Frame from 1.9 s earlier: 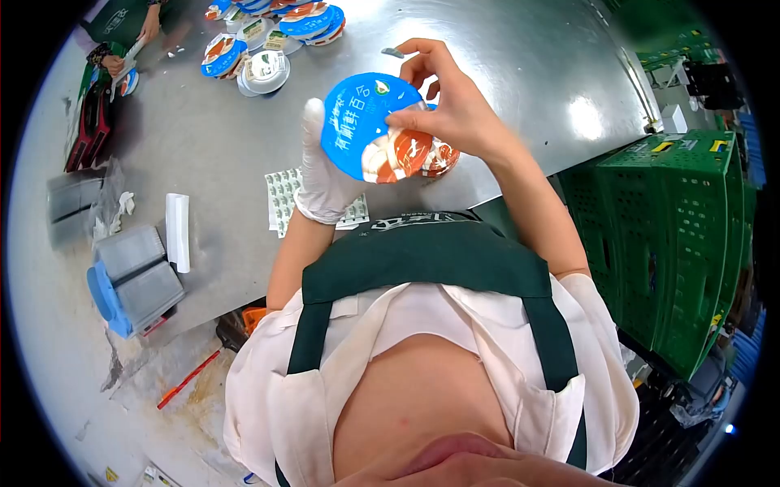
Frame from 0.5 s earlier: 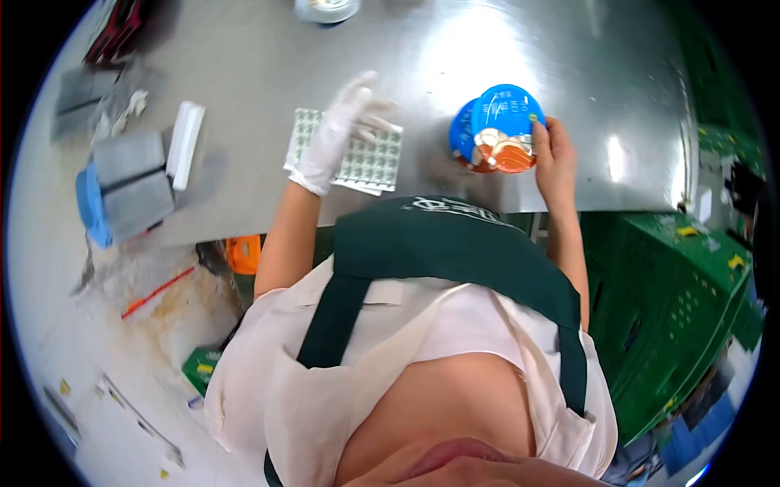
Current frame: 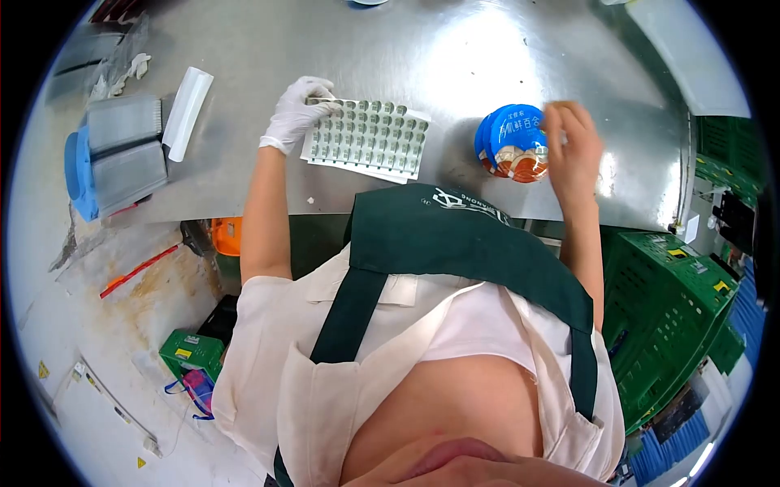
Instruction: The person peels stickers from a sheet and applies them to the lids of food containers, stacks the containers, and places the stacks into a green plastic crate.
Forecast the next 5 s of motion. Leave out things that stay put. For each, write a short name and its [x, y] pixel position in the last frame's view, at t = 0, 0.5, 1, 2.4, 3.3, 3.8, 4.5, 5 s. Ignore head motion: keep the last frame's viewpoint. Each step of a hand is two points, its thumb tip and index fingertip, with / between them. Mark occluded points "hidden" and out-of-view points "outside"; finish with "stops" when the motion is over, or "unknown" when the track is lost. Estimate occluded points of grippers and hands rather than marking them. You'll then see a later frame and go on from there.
sheet of green stickers: [368, 139] [357, 151] [359, 125] [369, 129] stops
blue-lidded food container: outside outside outside [444, 49] [503, 73] [500, 75] [507, 82] [543, 140]
small green sticker: hidden hidden [457, 38] [500, 44] [545, 98] [561, 122] [519, 101] hidden
left hand: [334, 108]/[332, 97] [328, 103]/[324, 103] [342, 95]/[341, 78] [401, 11]/[446, 7] [502, 97]/[466, 31] [488, 75]/[471, 20] [500, 103]/[472, 43] [518, 131]/[520, 108]
right hand: [543, 112]/[544, 108] [413, 119]/[411, 107] [461, 41]/[460, 41] [503, 46]/[509, 46] [540, 117]/[527, 132] [567, 111]/[555, 123] [524, 102]/[543, 112] [568, 151]/[558, 166]

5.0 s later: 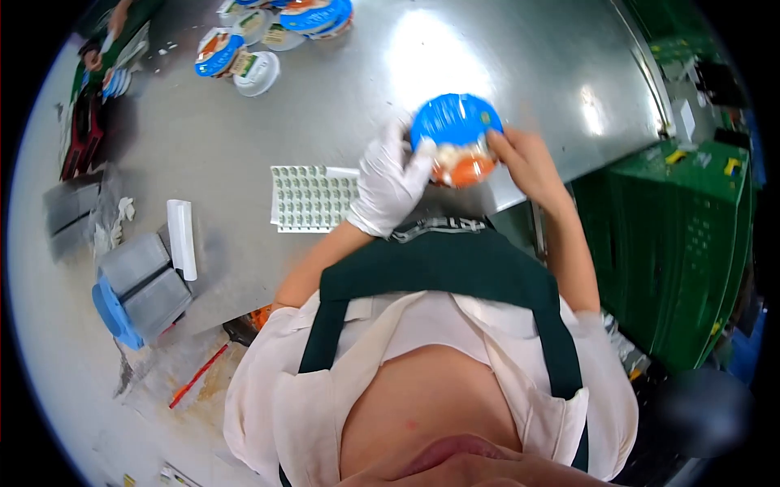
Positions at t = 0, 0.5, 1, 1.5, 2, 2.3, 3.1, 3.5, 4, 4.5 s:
blue-lidded food container: [456, 139] [451, 154] [451, 154] [451, 154] [451, 154] [451, 154] [451, 154] [451, 154] [451, 154] hidden
blue-lidded food container: [256, 72] [254, 65] [279, 87] [286, 103] [370, 140] [391, 169] [375, 122] [374, 119] [407, 109] [472, 135]
left hand: [425, 147]/[419, 124] [265, 67]/[258, 62] [294, 89]/[282, 70] [239, 95]/[270, 72] [298, 111]/[353, 88] [328, 168]/[375, 117] [376, 153]/[365, 122] [381, 148]/[378, 133] [400, 143]/[401, 118] [313, 158]/[291, 127]
right hand: [488, 134]/[493, 149] [546, 102]/[548, 121] [516, 95]/[525, 105] [474, 91]/[478, 90] [412, 154]/[432, 156] [431, 135]/[451, 129] [447, 143]/[454, 112] [416, 132]/[429, 117] [424, 113]/[439, 96] [511, 117]/[510, 112]

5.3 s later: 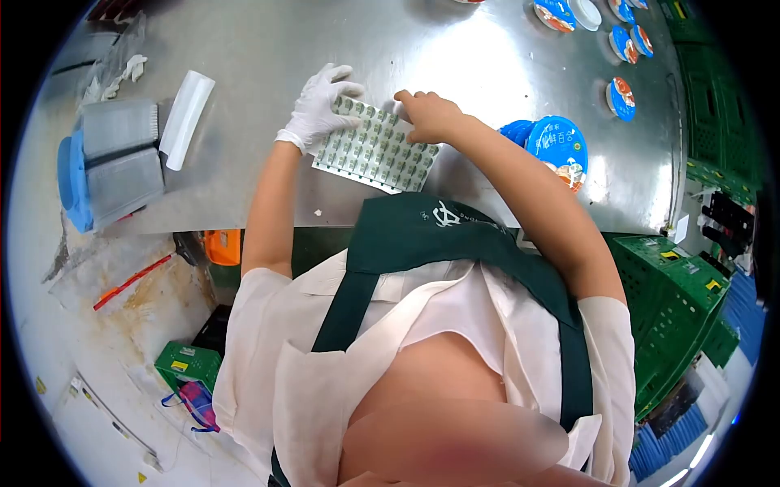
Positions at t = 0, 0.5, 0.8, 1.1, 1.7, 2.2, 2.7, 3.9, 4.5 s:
sheet of green stickers: [375, 146] [365, 132] [370, 118] [377, 115] [403, 64] [400, 78] [429, 46] [439, 52] [471, 48]
blue-lidded food container: hidden hidden hidden outside outside outside outside outside [527, 94]
left hand: [352, 118]/[358, 92] [346, 90]/[344, 63] [352, 70]/[346, 43] [346, 64]/[345, 36] [393, 22]/[398, 16] [396, 39]/[403, 31] [446, 6]/outside [450, 8]/outside [454, 16]/outside
right hand: [411, 126]/[403, 104] [389, 92]/[382, 59] [391, 79]/[386, 52] [413, 92]/[412, 84] outside outside outside outside [542, 85]/[550, 82]

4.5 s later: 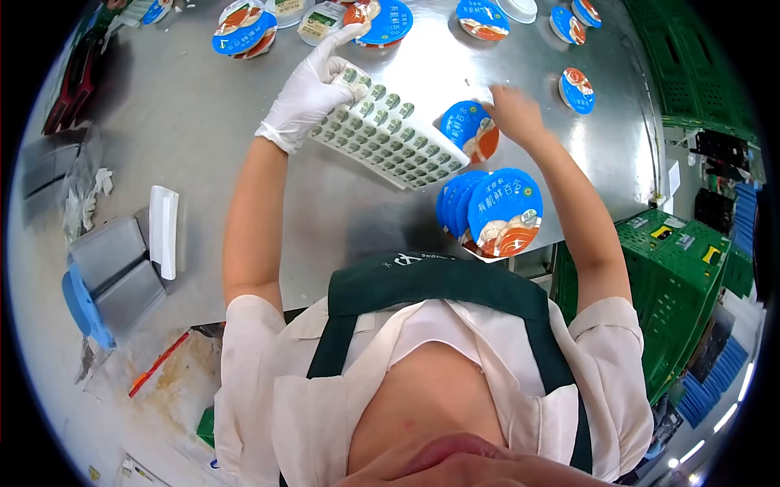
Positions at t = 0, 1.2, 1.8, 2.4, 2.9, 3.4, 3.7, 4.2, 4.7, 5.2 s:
sheet of green stickers: [384, 131] [357, 118] [366, 121] [370, 121] [371, 120] [371, 117] [369, 115] [370, 115] [365, 121] [364, 121]
blue-lidded food container: [379, 21] [381, 21] [378, 19] [432, 34] [478, 135] stops
left hand: [360, 93]/[361, 33] [351, 77]/[365, 33] [363, 80]/[368, 32] [347, 86]/[350, 29] [345, 82]/[351, 43] [345, 75]/[352, 51] [348, 67]/[350, 49] [364, 64]/[367, 47] [358, 73]/[360, 57] [358, 72]/[361, 55]
right hand: [486, 111]/[495, 103] [391, 26]/[424, 9] [398, 24]/[410, 22] [454, 30]/[458, 36] [502, 127]/[500, 128] [461, 79]/[470, 73] [383, 78]/[385, 67] [387, 28]/[398, 1] [398, 27]/[406, 30] [390, 26]/[405, 25]

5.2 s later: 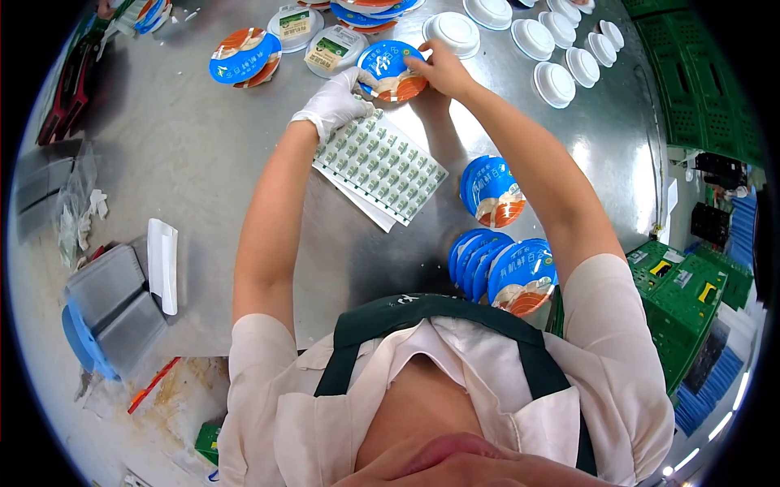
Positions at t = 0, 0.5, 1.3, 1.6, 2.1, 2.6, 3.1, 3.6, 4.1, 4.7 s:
sheet of green stickers: [378, 166] [363, 173] [377, 203] [367, 185] [373, 160] [362, 196] [414, 228] [424, 230] [408, 232] hidden
blue-lidded food container: [392, 71] [517, 156] [506, 200] [506, 200] [506, 200] [506, 200] hidden hidden hidden hidden
blue-lidded food container: hidden hidden hidden hidden outside [451, 40] [483, 185] [475, 183] [504, 193] [512, 196]
small green sticker: hidden hidden hidden [420, 63] [481, 111] [524, 153] [553, 187] [526, 205] hidden hidden
left hand: [373, 111]/[376, 89] [334, 142]/[330, 88] [355, 143]/[358, 125] [357, 128]/[360, 121] [361, 109]/[371, 96] [357, 152]/[371, 132] [445, 195]/[493, 188] [456, 198]/[495, 189] [433, 195]/[478, 169] unknown
right hand: [408, 56]/[422, 54] [538, 146]/[535, 151] [383, 152]/[384, 140] [426, 68]/[437, 64] outside [516, 41]/[531, 27] [548, 196]/[554, 193] [530, 201]/[543, 193] [540, 183]/[546, 180] unknown

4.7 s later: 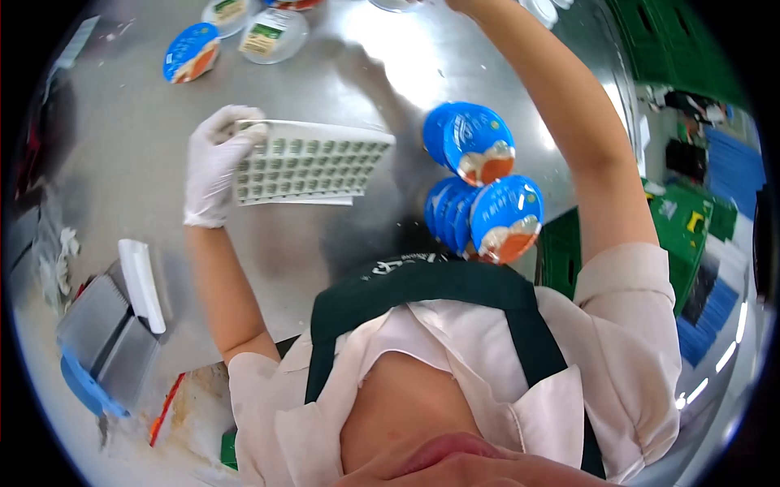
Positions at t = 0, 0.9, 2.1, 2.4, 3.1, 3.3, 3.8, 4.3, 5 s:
sheet of green stickers: hidden [407, 257] [398, 190] [400, 193] [307, 191] [305, 206] [308, 210] [363, 214] [400, 244]
blue-lidded food container: hidden [551, 189] [521, 151] [523, 152] [492, 139] [492, 139] [492, 139] [492, 139] hidden
blue-lidded food container: [273, 34] [273, 34] [273, 34] [273, 34] [273, 34] [280, 25] [294, 62] [445, 46] [486, 133]

